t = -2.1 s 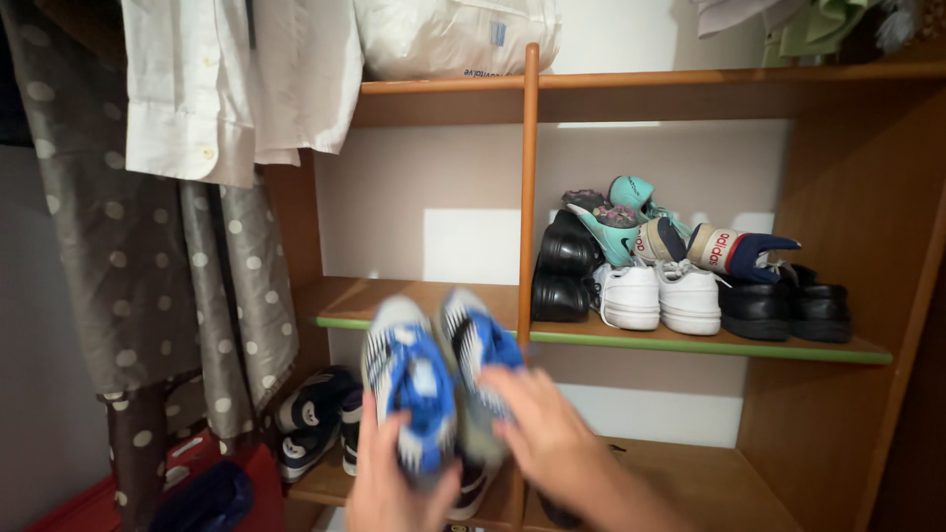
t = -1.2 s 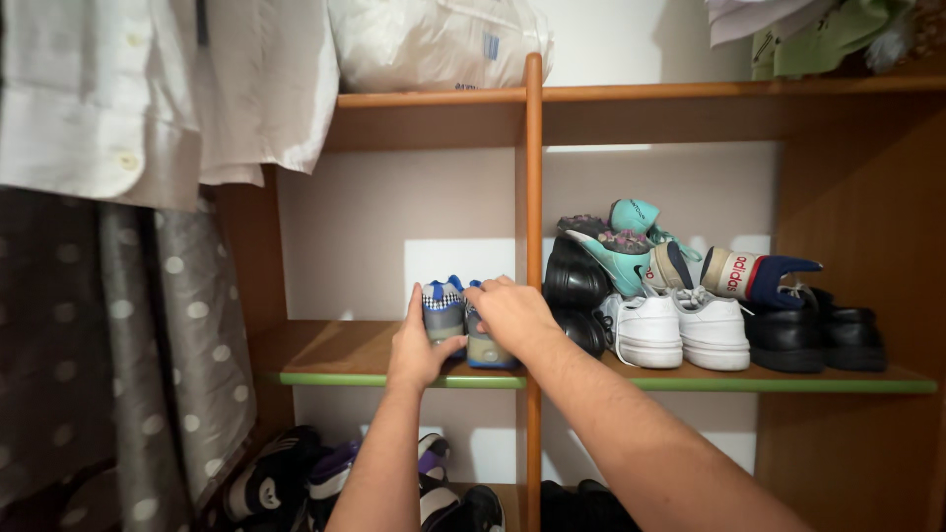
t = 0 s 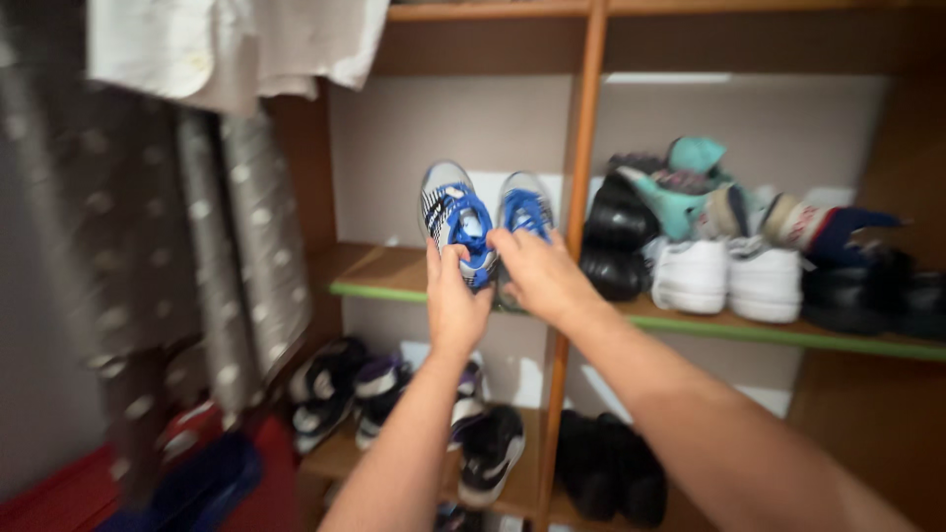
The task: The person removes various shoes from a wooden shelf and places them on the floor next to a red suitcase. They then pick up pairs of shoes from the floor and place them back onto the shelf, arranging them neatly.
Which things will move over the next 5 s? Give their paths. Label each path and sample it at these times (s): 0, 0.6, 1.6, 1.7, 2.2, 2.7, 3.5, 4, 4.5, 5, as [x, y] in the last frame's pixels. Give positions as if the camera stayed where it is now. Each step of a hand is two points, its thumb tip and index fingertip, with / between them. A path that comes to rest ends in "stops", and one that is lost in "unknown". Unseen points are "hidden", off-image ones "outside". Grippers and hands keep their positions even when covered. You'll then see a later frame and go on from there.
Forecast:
blue and grey checkered sneaker: [455, 222] outside outside outside stops
blue and grey checkered sneaker: [525, 222] outside outside outside outside outside outside outside hidden hidden
black Puma sneaker with white stripe: hidden [373, 460] [373, 460] [373, 460] [401, 432] [381, 429] outside outside stops
black Puma sneaker with white sole: [491, 452] [491, 452] [491, 452] [491, 452] [491, 452] [486, 456] outside outside stops
purple, black and white high-top sneaker: [466, 396] [466, 396] [466, 396] [466, 396] [448, 389] [452, 395] outside outside stops
left hand: [490, 283]/[467, 255] outside outside outside [396, 430]/[382, 381] [401, 429]/[403, 425] outside outside outside outside
right hand: [507, 290]/[492, 242] outside outside [409, 514]/[413, 466] [449, 445]/[469, 394] [457, 429]/[471, 403] outside outside outside [581, 503]/[604, 461]

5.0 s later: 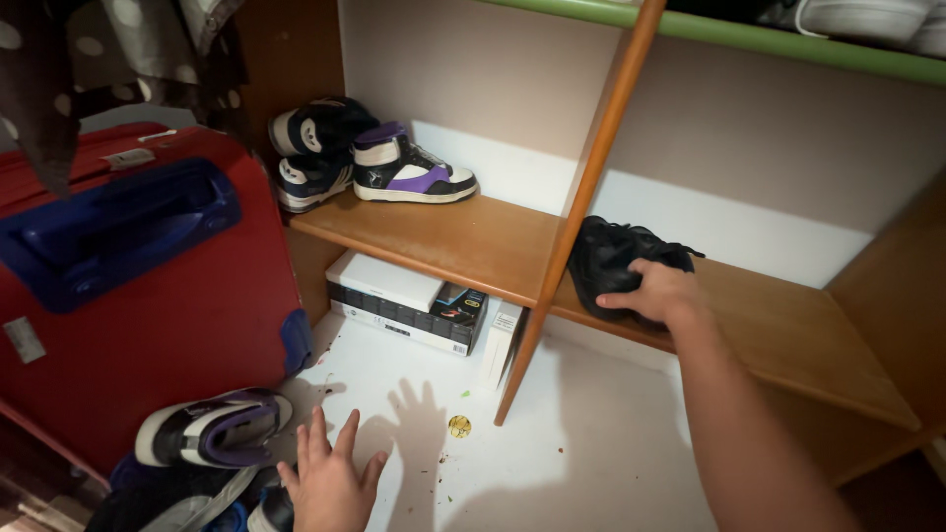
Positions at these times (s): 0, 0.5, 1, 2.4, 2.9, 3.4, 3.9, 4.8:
pair of black lace-up sneakers: [628, 269] [505, 453] [170, 474] outside stops
pair of navy sneakers with white stripes: [318, 152] [318, 152] [318, 152] [318, 152] [318, 152] [325, 134] [322, 166] [342, 178]
left hand: [383, 455]/[354, 408] [295, 492]/[259, 462] outside/[123, 520] [288, 382]/[262, 365] [348, 217]/[334, 173] [327, 180]/[330, 150] [323, 209]/[332, 180] [372, 237]/[346, 205]
right hand: [598, 304]/[632, 271] [505, 474]/[535, 459] outside/[154, 530] [441, 313]/[455, 256] [485, 315]/[485, 273] [500, 293]/[481, 274] [499, 302]/[479, 276] [509, 304]/[484, 275]

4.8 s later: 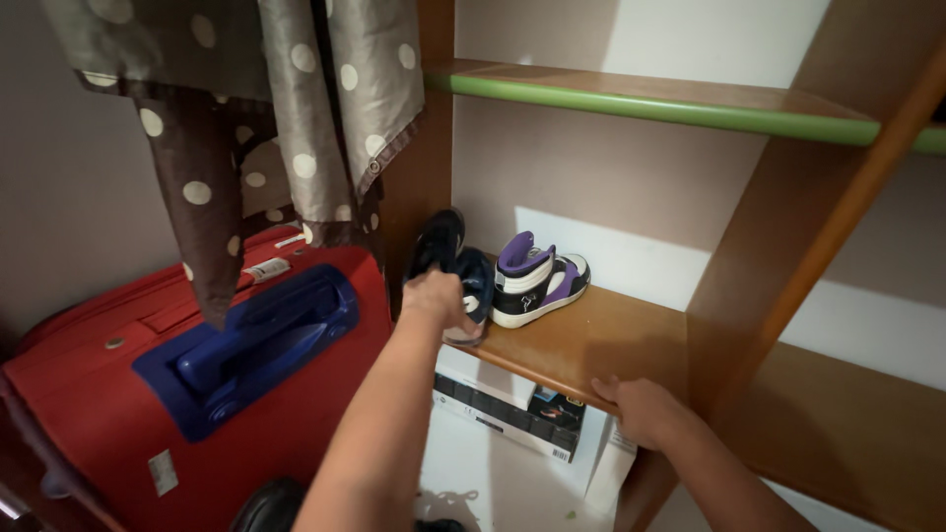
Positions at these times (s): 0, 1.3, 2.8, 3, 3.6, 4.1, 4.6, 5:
purple, black and white high-top sneaker: [538, 284] [538, 284] outside outside outside stops
pair of navy sneakers with white stripes: [451, 273] outside outside outside stops
left hand: [483, 338]/[454, 301] outside outside outside outside [872, 409]/[867, 330] [881, 185]/[913, 73] [857, 192]/[887, 77]
right hand: [628, 415]/[595, 375] [626, 412]/[589, 371] outside outside outside outside outside outside

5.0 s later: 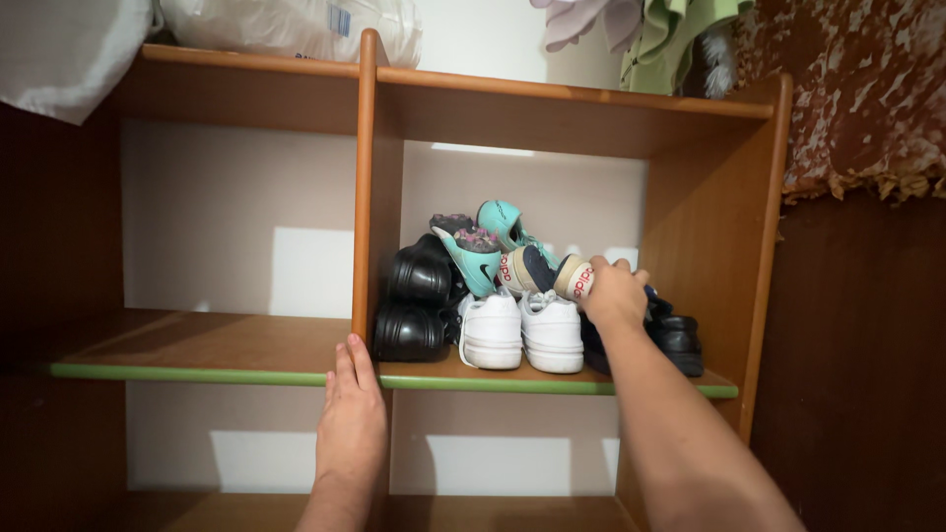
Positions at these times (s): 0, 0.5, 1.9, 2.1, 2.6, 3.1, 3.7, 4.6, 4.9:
white and navy Adidas high-top: [588, 281] [592, 285] outside outside outside outside outside stops
pair of black thick-soled shoes: [662, 340] hidden hidden outside outside outside outside outside outside
left hand: [360, 395]/[347, 334] [446, 392]/[408, 357] outside unknown
right hand: [582, 306]/[591, 265] [611, 362]/[588, 303] unknown

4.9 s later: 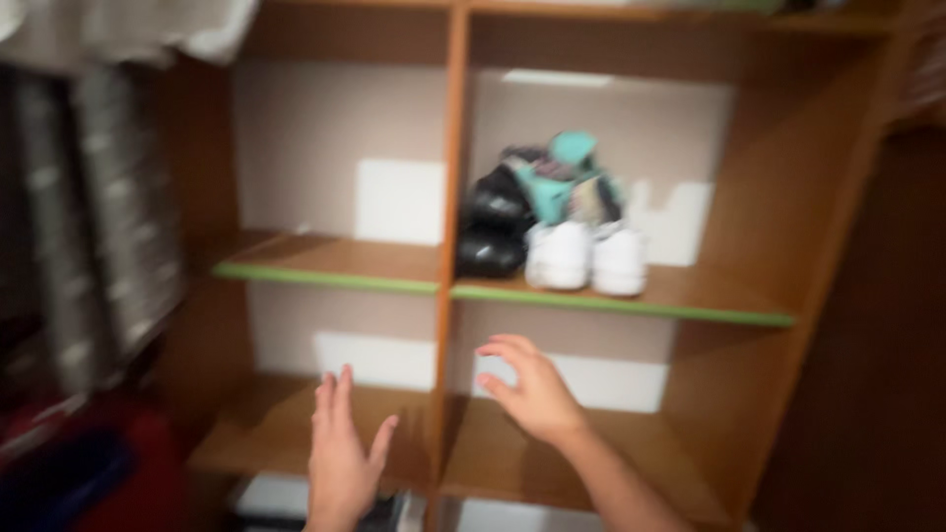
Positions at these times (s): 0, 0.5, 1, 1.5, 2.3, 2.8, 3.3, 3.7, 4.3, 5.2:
turquoise soccer cleat: [540, 180] [540, 180] [545, 185] [546, 181] [559, 99] [257, 399] outside outside outside outside
turquoise soccer cleat: [573, 151] [573, 151] [574, 151] [574, 146] [612, 62] [344, 335] outside outside outside outside
left hand: [391, 418]/[340, 366] [464, 348]/[456, 273] [450, 332]/[451, 265] [447, 329]/[455, 263] [448, 336]/[453, 259] outside/[335, 443] outside outside outside outside
right hand: [483, 380]/[483, 353] [588, 277]/[597, 228] [544, 192]/[592, 142] [545, 176]/[598, 131] [588, 161]/[596, 95] [361, 463]/[361, 377] outside/[188, 530] outside/[118, 514] outside [325, 487]/[323, 460]

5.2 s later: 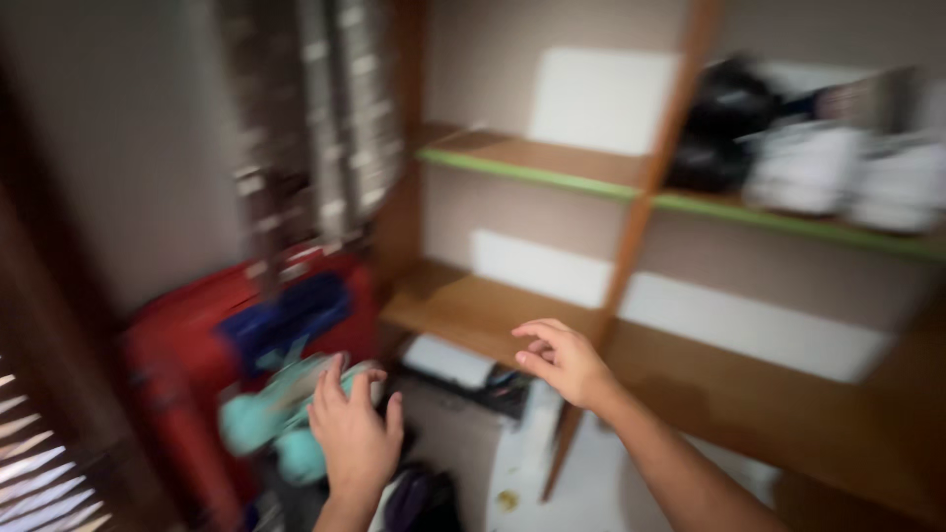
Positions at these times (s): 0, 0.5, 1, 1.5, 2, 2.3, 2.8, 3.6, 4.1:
white sneaker: [803, 168] [803, 168] [803, 168] [800, 178] [885, 184] outside [642, 368] [250, 362] [260, 360]
white sneaker: [899, 183] [899, 183] [899, 183] [893, 197] outside outside [829, 427] [304, 396] [294, 417]
left hand: [401, 398]/[381, 374] [649, 264]/[646, 193] [641, 225]/[653, 169] [634, 222]/[646, 168] [637, 220]/[648, 164] [632, 227]/[640, 167] [518, 411]/[499, 384] [211, 408]/[224, 360] [229, 405]/[204, 369]
right hand: [522, 355]/[518, 335] [814, 260]/[817, 246] [811, 198]/[855, 133] [792, 185]/[831, 153] [932, 191]/outside outside [749, 407]/[742, 329] [257, 436]/[262, 379] [251, 484]/[282, 405]

